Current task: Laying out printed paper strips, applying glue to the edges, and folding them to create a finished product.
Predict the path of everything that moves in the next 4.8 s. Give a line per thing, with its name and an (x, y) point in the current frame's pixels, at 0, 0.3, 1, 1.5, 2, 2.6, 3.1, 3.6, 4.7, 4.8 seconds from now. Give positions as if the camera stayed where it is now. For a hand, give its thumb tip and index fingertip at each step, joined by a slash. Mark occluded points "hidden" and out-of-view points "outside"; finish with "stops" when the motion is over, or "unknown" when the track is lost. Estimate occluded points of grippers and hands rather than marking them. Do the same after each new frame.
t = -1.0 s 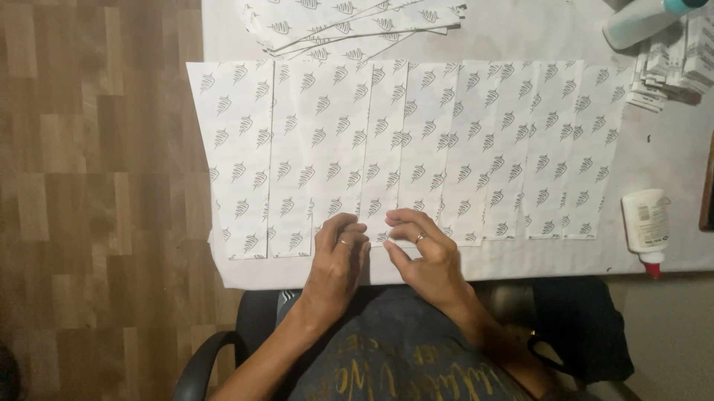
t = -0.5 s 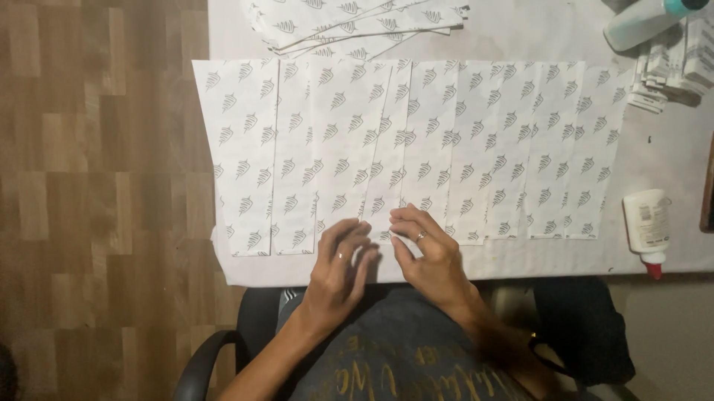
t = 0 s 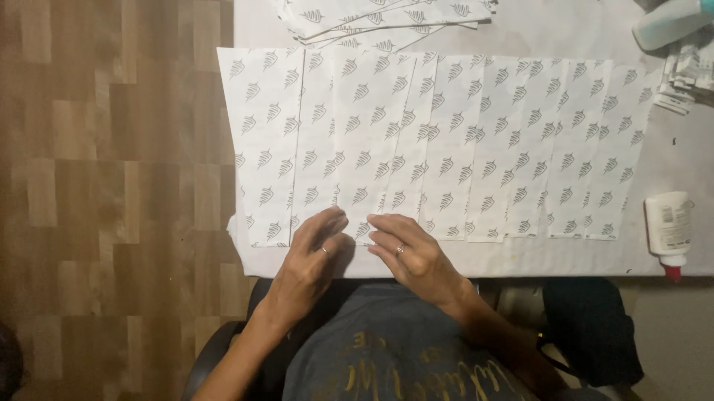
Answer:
left hand: (344, 244)/(348, 241) (342, 245)/(344, 243) (346, 235)/(342, 234) (353, 235)/(348, 228) (309, 247)/(312, 233) (298, 251)/(297, 244) (304, 236)/(298, 239) stops
right hand: (367, 246)/(368, 237) (371, 244)/(368, 240) (361, 235)/(370, 229) (366, 234)/(371, 230) (344, 241)/(344, 233) (321, 246)/(322, 243) (321, 234)/(326, 236) (319, 239)/(324, 229) stops

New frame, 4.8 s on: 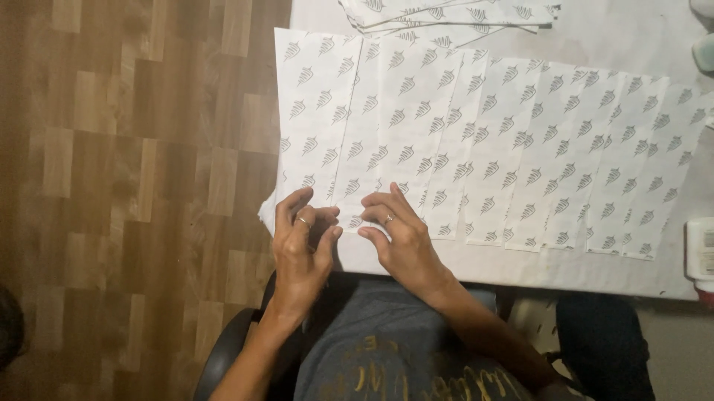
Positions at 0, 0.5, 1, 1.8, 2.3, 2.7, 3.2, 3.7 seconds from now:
left hand: (337, 230)/(331, 228) (331, 227)/(334, 227) (340, 232)/(339, 221) (289, 236)/(285, 234) (290, 224)/(283, 229) (294, 224)/(282, 221) (299, 222)/(283, 206) (296, 199)/(296, 191)
right hand: (356, 231)/(362, 219) (359, 231)/(363, 222) (361, 228)/(362, 220) (310, 239)/(313, 234) (313, 227)/(321, 232) (305, 226)/(316, 220) (319, 221)/(319, 221) (333, 227)/(339, 228)

